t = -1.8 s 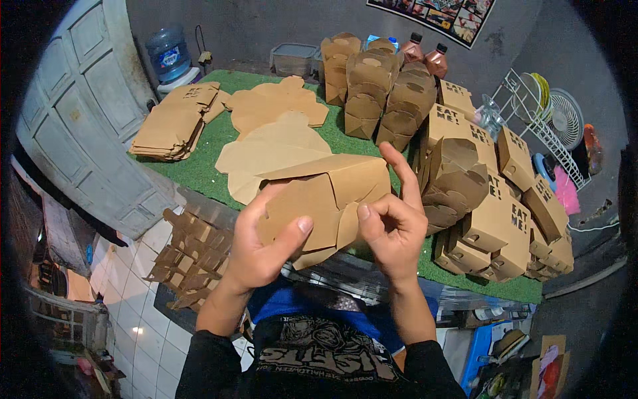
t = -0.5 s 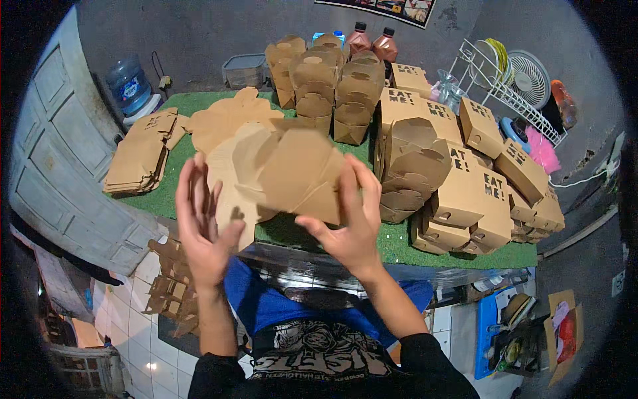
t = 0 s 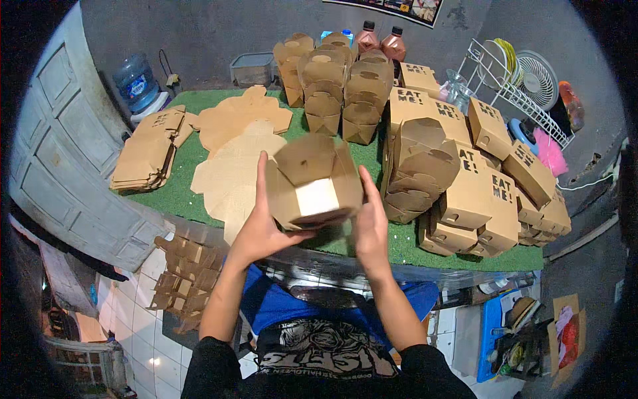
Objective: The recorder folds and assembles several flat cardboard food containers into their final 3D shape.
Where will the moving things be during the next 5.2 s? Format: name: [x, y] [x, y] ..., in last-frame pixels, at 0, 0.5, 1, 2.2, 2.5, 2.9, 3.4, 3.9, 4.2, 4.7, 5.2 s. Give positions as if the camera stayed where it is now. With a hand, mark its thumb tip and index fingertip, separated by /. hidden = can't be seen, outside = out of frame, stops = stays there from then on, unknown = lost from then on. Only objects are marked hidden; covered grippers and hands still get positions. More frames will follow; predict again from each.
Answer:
brown cardboard food container: [313, 185] [336, 172] [347, 162] [302, 166] stops
brown cardboard food container: [235, 175] [235, 175] [235, 175] [216, 145] [111, 203] [103, 322] [122, 255] [123, 231] [139, 212] [151, 221] [155, 243]
left hand: [315, 235]/[265, 156] [332, 219]/[299, 142] [336, 198]/[317, 129] [214, 160]/[215, 158] [143, 206]/[148, 194] [139, 250]/[149, 242] [146, 256]/[156, 215] [181, 221]/[178, 186] [196, 233]/[191, 201] [232, 259]/[203, 213] [226, 256]/[206, 217]
right hand: [358, 204]/[362, 168] [373, 212]/[366, 188] [388, 262]/[380, 245] [338, 263]/[337, 242] [240, 239]/[240, 177] [175, 260]/[162, 230] [215, 163]/[212, 141] [232, 278]/[209, 246] [234, 252]/[228, 232] [226, 224]/[237, 221] [233, 188]/[236, 146]

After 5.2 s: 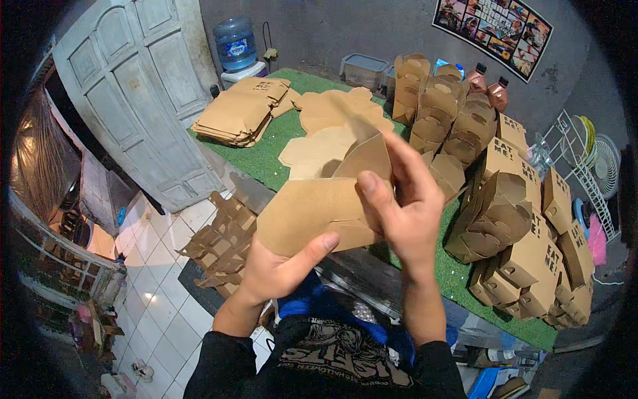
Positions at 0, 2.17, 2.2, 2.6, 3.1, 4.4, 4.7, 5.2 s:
brown cardboard food container: [327, 201] [317, 199] [316, 196] [350, 201] [339, 165] [319, 190] [321, 192] [336, 189]
left hand: [329, 237]/[322, 194] [341, 237]/[319, 182] [341, 235]/[319, 183] [329, 266]/[336, 255] [313, 227]/[311, 153] [327, 225]/[323, 185] [332, 220]/[325, 171] [330, 207]/[333, 172]
right hand: [365, 178]/[377, 142] [351, 238]/[344, 205] [347, 239]/[342, 205] [426, 191]/[411, 151] [362, 230]/[373, 184] [362, 218]/[367, 179] [357, 227]/[351, 191] [361, 242]/[362, 230]

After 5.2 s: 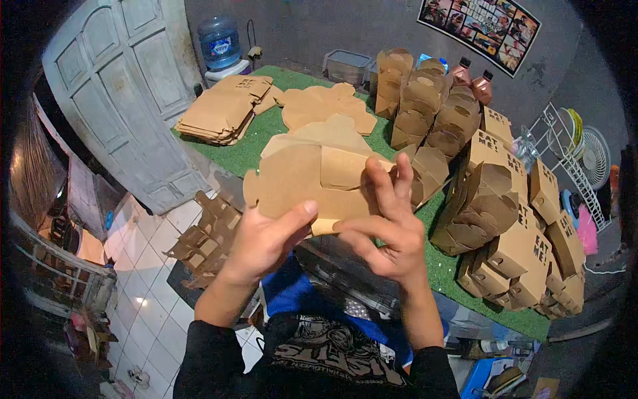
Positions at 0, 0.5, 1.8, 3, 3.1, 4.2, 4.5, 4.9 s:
brown cardboard food container: [427, 173] [427, 173] [427, 173] [427, 173] [427, 173] [410, 195] stops
brown cardboard food container: [314, 183] [311, 180] [329, 209] [443, 136] [450, 131] [439, 140] [435, 149] [427, 153]
left hand: [309, 201]/[311, 166] [314, 215]/[303, 183] [345, 243]/[338, 199] [426, 110]/[439, 109] [448, 111]/[467, 107] [417, 218]/[391, 160] [415, 217]/[392, 166] [415, 216]/[392, 165]
right hand: [342, 236]/[343, 223] [349, 211]/[353, 204] [347, 243]/[360, 195] [469, 159]/[470, 121] [472, 164]/[472, 155] [454, 144]/[466, 162] [450, 156]/[462, 177] [444, 169]/[456, 177]

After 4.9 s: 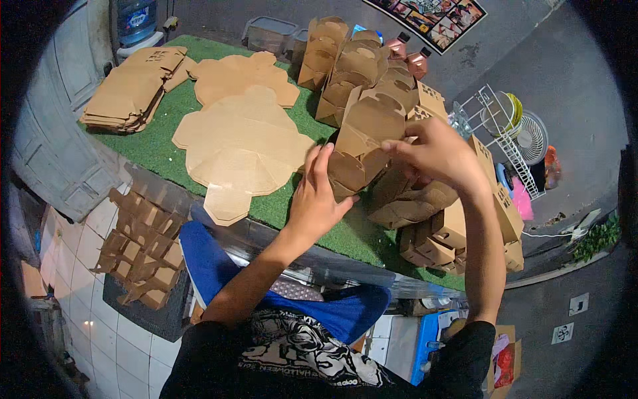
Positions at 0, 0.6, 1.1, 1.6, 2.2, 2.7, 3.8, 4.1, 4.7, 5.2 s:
brown cardboard food container: [371, 132] [361, 146] [362, 147] [364, 146] [369, 148] stops
die-cut brown cardboard container blank: [240, 150] [240, 150] [240, 150] [240, 150] [242, 143] [210, 93] [226, 233] [186, 203] [140, 142] [125, 141]
left hand: [352, 195]/[328, 144] [355, 197]/[323, 142] [356, 197]/[315, 143] [356, 197]/[313, 144] [236, 195]/[233, 176] [166, 119]/[167, 102] [72, 153]/[84, 120] [196, 236]/[180, 180] [79, 215]/[82, 181] [94, 234]/[104, 185]
right hand: [390, 149]/[400, 156] [380, 155]/[384, 152] [378, 161]/[386, 158] [379, 158]/[391, 148] [361, 238]/[365, 204] [266, 205]/[266, 165] [196, 93]/[158, 109] [222, 0]/[212, 6] [166, 266]/[129, 181] [184, 292]/[146, 246]

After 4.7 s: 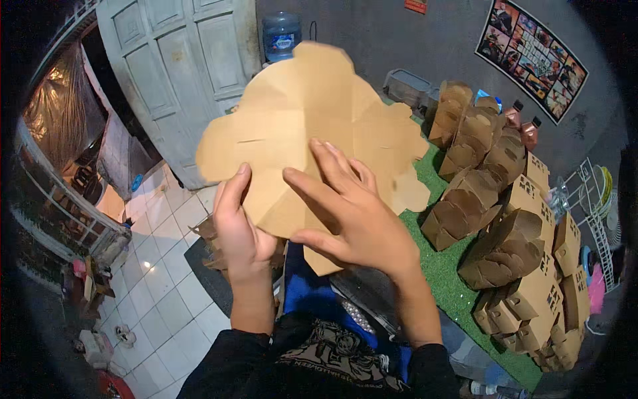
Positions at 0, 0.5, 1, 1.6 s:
die-cut brown cardboard container blank: [309, 145] [303, 140] [306, 153] [338, 151]
left hand: [242, 169]/[252, 150] [260, 183]/[283, 158] [283, 188]/[309, 158] [326, 204]/[318, 169]
right hand: [298, 230]/[299, 164] [303, 252]/[294, 208] [312, 268]/[306, 219] [354, 237]/[359, 224]

